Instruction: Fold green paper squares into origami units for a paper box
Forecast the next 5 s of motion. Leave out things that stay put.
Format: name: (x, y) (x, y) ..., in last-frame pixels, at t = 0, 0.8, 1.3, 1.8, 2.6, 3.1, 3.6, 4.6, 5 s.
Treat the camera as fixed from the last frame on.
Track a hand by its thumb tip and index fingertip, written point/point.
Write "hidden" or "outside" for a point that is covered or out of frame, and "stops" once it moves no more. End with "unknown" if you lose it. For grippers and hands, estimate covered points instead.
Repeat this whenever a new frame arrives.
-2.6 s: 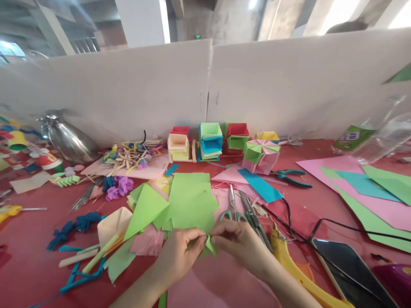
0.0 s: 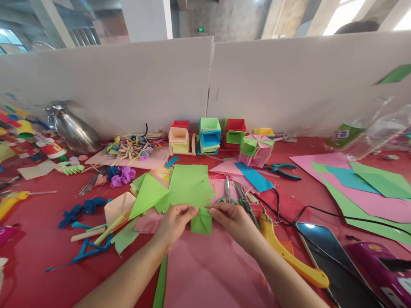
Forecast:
small green origami unit: (202, 222) (201, 221) (199, 224) (199, 230) (201, 226) (203, 223) (203, 219) (199, 206) (198, 208)
left hand: (200, 207)/(199, 218) (205, 217)/(207, 213) (199, 210)/(199, 217) (200, 214)/(195, 224) (201, 213)/(197, 223) (202, 215)/(200, 227) (201, 214)/(201, 220) (204, 214)/(203, 215) (198, 206)/(198, 215)
right hand: (209, 210)/(207, 217) (205, 218)/(200, 208) (208, 215)/(198, 209) (207, 219)/(199, 216) (207, 216)/(199, 212) (207, 216)/(204, 221) (208, 214)/(204, 216) (206, 215)/(205, 207) (205, 217)/(199, 213)

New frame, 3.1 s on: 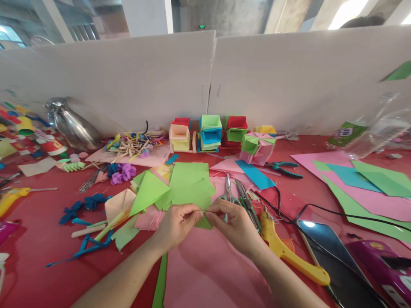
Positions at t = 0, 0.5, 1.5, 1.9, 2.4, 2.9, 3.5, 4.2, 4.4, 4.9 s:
small green origami unit: (204, 220) (204, 216) (200, 203) (199, 206) (201, 209) (201, 207) (202, 204) (202, 212) (203, 217) (203, 221)
left hand: (203, 212)/(201, 224) (203, 211)/(202, 217) (205, 211)/(204, 213) (199, 204)/(199, 212) (203, 209)/(199, 222) (209, 218)/(205, 221) (206, 215)/(205, 215) (199, 203)/(197, 216) (202, 208)/(196, 222) (201, 207)/(192, 223)
right hand: (208, 213)/(205, 218) (209, 211)/(205, 213) (207, 212)/(206, 204) (206, 214)/(200, 210) (207, 213)/(206, 219) (208, 213)/(207, 219) (208, 210)/(212, 212) (207, 221)/(208, 214) (208, 208)/(207, 211) (208, 207)/(213, 219)

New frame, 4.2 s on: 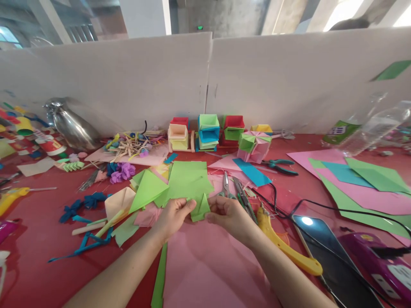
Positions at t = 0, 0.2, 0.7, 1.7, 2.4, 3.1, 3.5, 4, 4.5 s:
small green origami unit: (200, 208) (201, 212) (201, 219) (197, 206) (200, 218) (196, 221) (198, 228) (199, 227) (198, 223)
left hand: (197, 199)/(196, 212) (200, 203)/(194, 217) (199, 202)/(190, 218) (201, 207)/(205, 206) (201, 212)/(188, 221) (198, 203)/(197, 211) (199, 203)/(195, 210) (200, 205)/(197, 207) (199, 203)/(196, 206)
right hand: (205, 216)/(206, 210) (206, 204)/(205, 206) (206, 202)/(211, 214) (205, 206)/(203, 197) (205, 207)/(202, 211) (204, 212)/(201, 213) (204, 211)/(205, 217) (206, 209)/(206, 213) (205, 206)/(203, 208)

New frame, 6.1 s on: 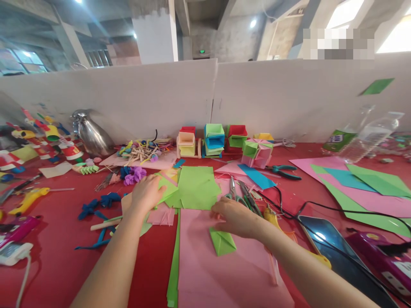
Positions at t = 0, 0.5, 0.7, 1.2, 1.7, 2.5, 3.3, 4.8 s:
small green origami unit: (223, 241) (221, 204) (220, 186) stops
creased green paper square: (166, 189) (169, 191) (172, 188) (182, 189) (205, 181) (213, 251) (227, 284) (217, 267)
left hand: (164, 185)/(164, 178) (161, 183)/(164, 185) (166, 173)/(169, 167) (180, 199)/(176, 182) (196, 191)/(197, 192) (214, 245)/(209, 245) outside/(219, 289) outside/(223, 282)
right hand: (217, 227)/(212, 222) (215, 195)/(217, 196) (227, 175)/(227, 168) (227, 190)/(224, 187) (219, 197)/(224, 173) (216, 273)/(210, 241) outside/(235, 301) (245, 281)/(236, 263)

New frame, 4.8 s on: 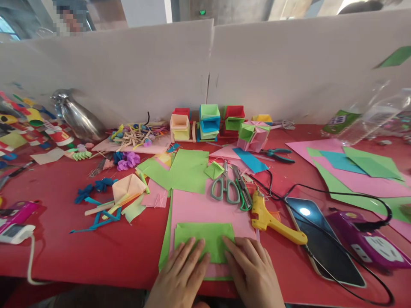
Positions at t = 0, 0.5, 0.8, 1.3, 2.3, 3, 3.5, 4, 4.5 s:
left hand: outside/(210, 254) (209, 294)/(209, 251) (204, 279)/(209, 250) (199, 270)/(209, 252) (198, 267)/(208, 250) (197, 266)/(214, 254) (203, 275)/(215, 253) (168, 282)/(191, 259) (163, 286)/(182, 258)
right hand: (229, 254)/(223, 239) (229, 252)/(224, 235) (229, 254)/(225, 236) (229, 253)/(225, 233) stops

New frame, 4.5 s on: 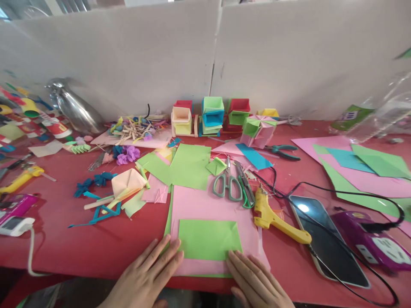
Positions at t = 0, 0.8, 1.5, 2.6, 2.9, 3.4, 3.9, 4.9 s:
creased green paper square: (209, 240) (213, 249) (201, 173) (206, 173) (207, 175) (207, 177) (210, 185) (198, 182)
left hand: (164, 281)/(183, 255) (205, 267)/(210, 242) (198, 167)/(196, 168) (208, 184)/(213, 178) (210, 185)/(215, 179) (207, 184)/(213, 185) (203, 181)/(207, 193) (198, 178)/(205, 173)
right hand: (239, 288)/(230, 263) (241, 259)/(230, 261) (217, 186)/(200, 183) (215, 179)/(225, 188) (215, 180)/(225, 188) (213, 181)/(216, 185) (217, 183)/(212, 182) (216, 191)/(201, 179)

